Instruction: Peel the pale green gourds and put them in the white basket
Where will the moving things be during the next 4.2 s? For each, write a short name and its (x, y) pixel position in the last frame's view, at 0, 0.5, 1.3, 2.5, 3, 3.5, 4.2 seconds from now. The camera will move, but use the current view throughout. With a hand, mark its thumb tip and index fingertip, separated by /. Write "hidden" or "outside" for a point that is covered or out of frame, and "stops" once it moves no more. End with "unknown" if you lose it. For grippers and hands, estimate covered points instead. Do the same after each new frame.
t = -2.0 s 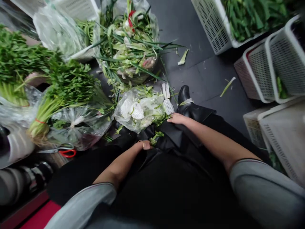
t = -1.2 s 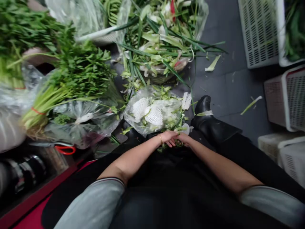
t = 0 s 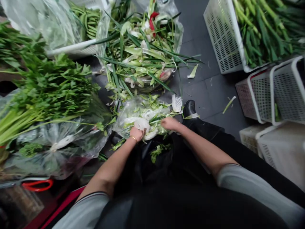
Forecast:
clear plastic bag of scraps: (145, 116) (145, 116) (139, 114) (145, 117) stops
white foam net sleeve: (141, 125) (150, 129) stops
small white foam net: (177, 103) (165, 98) (151, 104) (156, 102) (156, 102) (156, 102) hidden
handful of leafy scraps: (160, 151) (160, 151) (160, 151) hidden (164, 130) (154, 144) (154, 144)
left hand: (145, 129)/(145, 125) (138, 119)/(137, 115) (104, 114)/(105, 111) (158, 142)/(159, 140) (167, 158)/(159, 142) (153, 165)/(155, 157) (147, 187)/(131, 162)
right hand: (159, 121)/(161, 120) (165, 108)/(164, 107) (140, 116)/(138, 109) unknown

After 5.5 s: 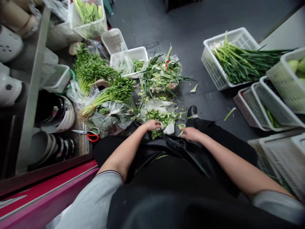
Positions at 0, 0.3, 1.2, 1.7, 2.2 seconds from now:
clear plastic bag of scraps: (160, 113) (159, 115) (155, 113) (150, 109) (152, 108)
white foam net sleeve: (169, 128) hidden hidden (153, 102) (149, 104)
handful of leafy scraps: (157, 132) (161, 124) hidden hidden hidden
left hand: (161, 129)/(161, 128) (147, 113)/(144, 110) (142, 100)/(144, 98) (133, 86)/(134, 86) (132, 92)/(134, 91)
right hand: (182, 138)/(179, 135) (169, 131)/(171, 130) (150, 109)/(149, 105) (175, 111)/(176, 113) (173, 101)/(176, 102)

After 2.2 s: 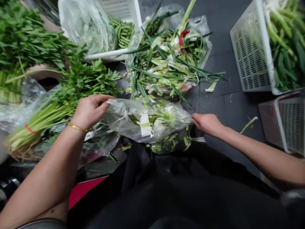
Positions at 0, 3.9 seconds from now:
clear plastic bag of scraps: (149, 120) (143, 127)
right hand: (189, 116)/(192, 118) (188, 195)/(178, 168)

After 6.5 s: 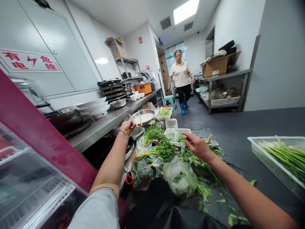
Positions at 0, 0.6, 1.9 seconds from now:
round metal bowl: (142, 117) (171, 131) (194, 151)
pair of wooden chopsticks: (137, 118) (161, 130) (196, 132)
left hand: (137, 123)/(135, 123) (159, 137)/(156, 136) (175, 148)/(177, 148)
right hand: (185, 142)/(181, 135) (163, 144)/(159, 141) (216, 140)/(216, 141)

